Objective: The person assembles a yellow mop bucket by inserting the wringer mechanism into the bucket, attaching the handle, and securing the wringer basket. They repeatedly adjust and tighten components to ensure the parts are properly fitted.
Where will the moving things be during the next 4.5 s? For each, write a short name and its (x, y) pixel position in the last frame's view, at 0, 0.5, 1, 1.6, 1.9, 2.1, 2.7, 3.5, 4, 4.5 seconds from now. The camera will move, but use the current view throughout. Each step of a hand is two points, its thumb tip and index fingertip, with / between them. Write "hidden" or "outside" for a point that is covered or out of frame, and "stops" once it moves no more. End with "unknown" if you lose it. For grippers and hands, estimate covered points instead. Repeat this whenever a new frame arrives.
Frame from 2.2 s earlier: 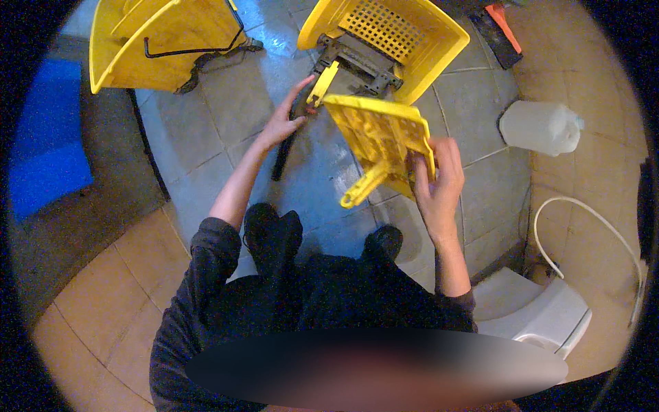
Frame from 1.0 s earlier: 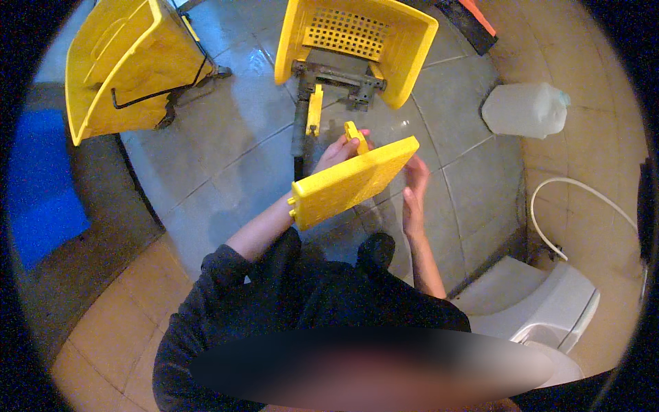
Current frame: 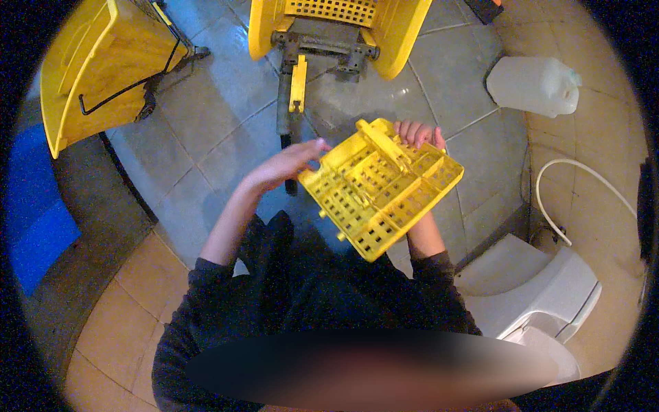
yellow perforated press plate: (381, 191) (352, 166) (339, 156) (334, 155) (340, 152) (350, 152) (394, 156) (413, 142) (416, 174) (394, 197)
yellow wringer basket with handle: (334, 21) (334, 21) (334, 21) (334, 21) (334, 21) (352, 9) (392, 21) (441, 43) (454, 88) (431, 126)
left hand: (325, 144)/(332, 149) (292, 143)/(297, 124) (287, 127)/(275, 104) (288, 129)/(273, 97) (291, 126)/(290, 99) (290, 124)/(294, 115) (350, 143)/(302, 125) (342, 159)/(342, 127) (362, 173)/(364, 144) (369, 181)/(368, 159)
right hand: (439, 130)/(418, 149) (414, 145)/(400, 140) (368, 151)/(378, 127) (367, 144)/(384, 120) (364, 126)/(403, 98) (358, 110)/(401, 86) (382, 115)/(395, 123) (402, 124)/(412, 129) (415, 134)/(429, 142) (419, 165)/(427, 149)

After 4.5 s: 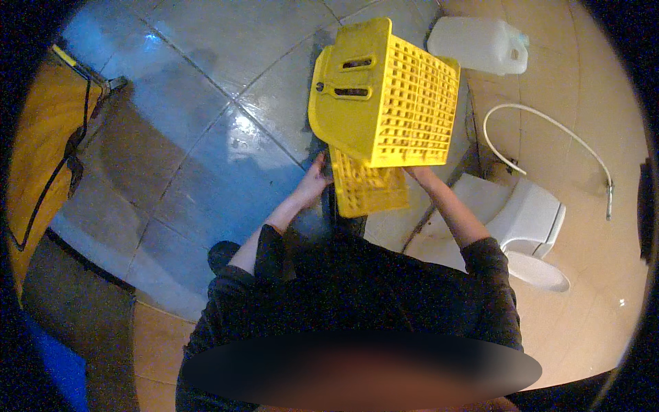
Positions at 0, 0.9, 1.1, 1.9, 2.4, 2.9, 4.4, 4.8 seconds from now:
yellow perforated press plate: (369, 185) (387, 188) (394, 181) (322, 97) (309, 102) (449, 103) (329, 129) (332, 123)
yellow wringer basket with handle: (383, 98) (346, 83) (285, 80) (191, 128) (168, 127) (174, 128) (186, 136) (191, 141)
left hand: (339, 175)/(331, 150) (320, 58)/(344, 44) (225, 68)/(244, 51) (157, 201)/(145, 170) (132, 202)/(128, 182) (135, 201)/(131, 184) (147, 200)/(143, 174) (167, 195)/(157, 159)
right hand: (388, 148)/(392, 130) (382, 163)/(392, 151) (378, 157)/(386, 139) (278, 94)/(286, 76) (284, 109)/(285, 88) (411, 65)/(408, 43) (265, 128)/(275, 106) (271, 116)/(287, 83)

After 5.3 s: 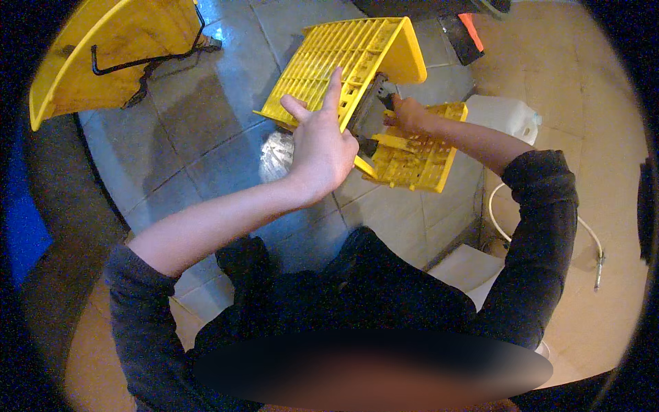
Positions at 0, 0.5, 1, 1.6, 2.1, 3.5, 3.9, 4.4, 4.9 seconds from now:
yellow perforated press plate: (417, 150) (417, 148) (421, 147) (417, 148) (437, 141) (429, 144) stops
yellow wringer basket with handle: (340, 77) (341, 80) (341, 82) (344, 83) (335, 109) stops
left hand: (340, 139)/(330, 73) (349, 143)/(341, 78) (350, 140)/(344, 78) (352, 145)/(340, 87) (410, 171)/(413, 144) (393, 155)/(404, 142) (394, 154)/(406, 138) (393, 154)/(407, 143) (382, 148)/(389, 135)
right hand: (381, 123)/(395, 102) (386, 123)/(396, 105) (391, 126)/(398, 107) (397, 130)/(400, 114) (418, 158)/(439, 123) (438, 153)/(454, 133) (436, 149)/(451, 127) stops

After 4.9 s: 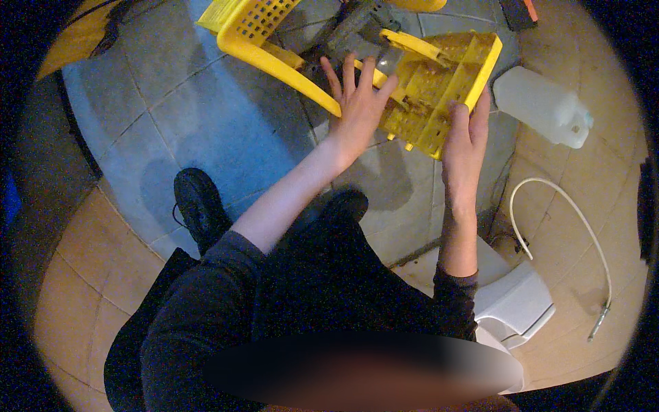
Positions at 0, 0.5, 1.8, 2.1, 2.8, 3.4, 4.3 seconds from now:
yellow perforated press plate: (441, 91) (439, 93) (433, 112) stops
left hand: (382, 91)/(392, 75) (393, 82)/(398, 60) (397, 101)/(401, 94) (399, 103)/(401, 96) (392, 108)/(403, 94) (394, 126)/(402, 114) (398, 123)/(401, 104)
right hand: (455, 101)/(473, 72) (464, 97)/(462, 80) (441, 118)/(456, 90) (438, 109)/(457, 82) (439, 117)/(460, 88) stops

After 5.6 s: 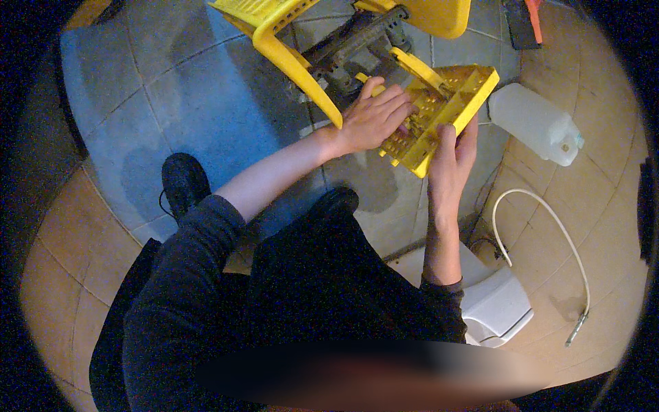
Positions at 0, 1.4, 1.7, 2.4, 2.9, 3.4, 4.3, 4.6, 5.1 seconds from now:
yellow perforated press plate: (438, 116) (431, 112) (428, 119) (426, 126) (424, 124) (429, 129) (443, 138) (451, 149) (459, 157)
yellow wringer basket with handle: (329, 23) (329, 23) (329, 23) (329, 23) (329, 23) (329, 23) (387, 34) (405, 38) (409, 37)
left hand: (401, 123)/(407, 109) (389, 116)/(387, 107) (386, 115)/(383, 101) (400, 124)/(377, 90) (395, 120)/(381, 92) (394, 127)/(381, 93) (391, 126)/(417, 122) (401, 141)/(435, 132) (413, 154)/(437, 141)
right hand: (444, 123)/(461, 100) (480, 125)/(494, 103) (394, 116)/(402, 101) (386, 121)/(395, 118) (374, 112)/(388, 115) (386, 118)/(393, 119) (464, 154)/(462, 144) (465, 162)/(460, 149) (469, 181)/(459, 167)

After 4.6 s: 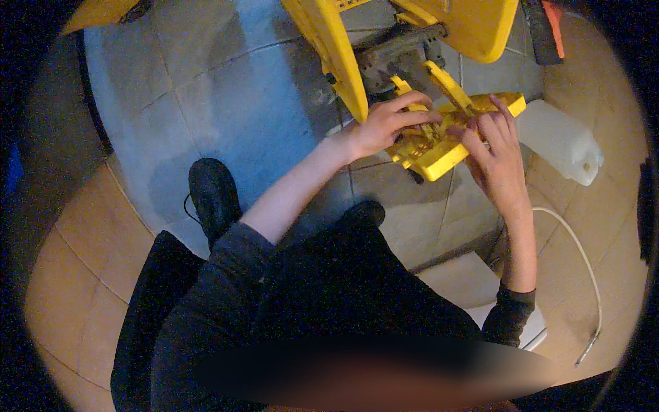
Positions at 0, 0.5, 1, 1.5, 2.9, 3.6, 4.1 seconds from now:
yellow perforated press plate: (453, 136) (462, 144) (464, 148) (456, 142) (413, 104) (436, 103) (430, 101)
yellow wringer basket with handle: (386, 21) (391, 19) (403, 17) (405, 15) outside outside outside
left hand: (404, 130)/(437, 120) (417, 144)/(440, 130) (424, 151)/(441, 132) (406, 170)/(429, 126) (377, 144)/(381, 112) (383, 105)/(388, 72) (382, 128)/(386, 81)
right hand: (468, 148)/(461, 134) (474, 169)/(461, 152) (468, 172)/(457, 153) (445, 163)/(451, 136) (449, 124)/(441, 84) (490, 116)/(463, 73) (474, 119)/(465, 84)

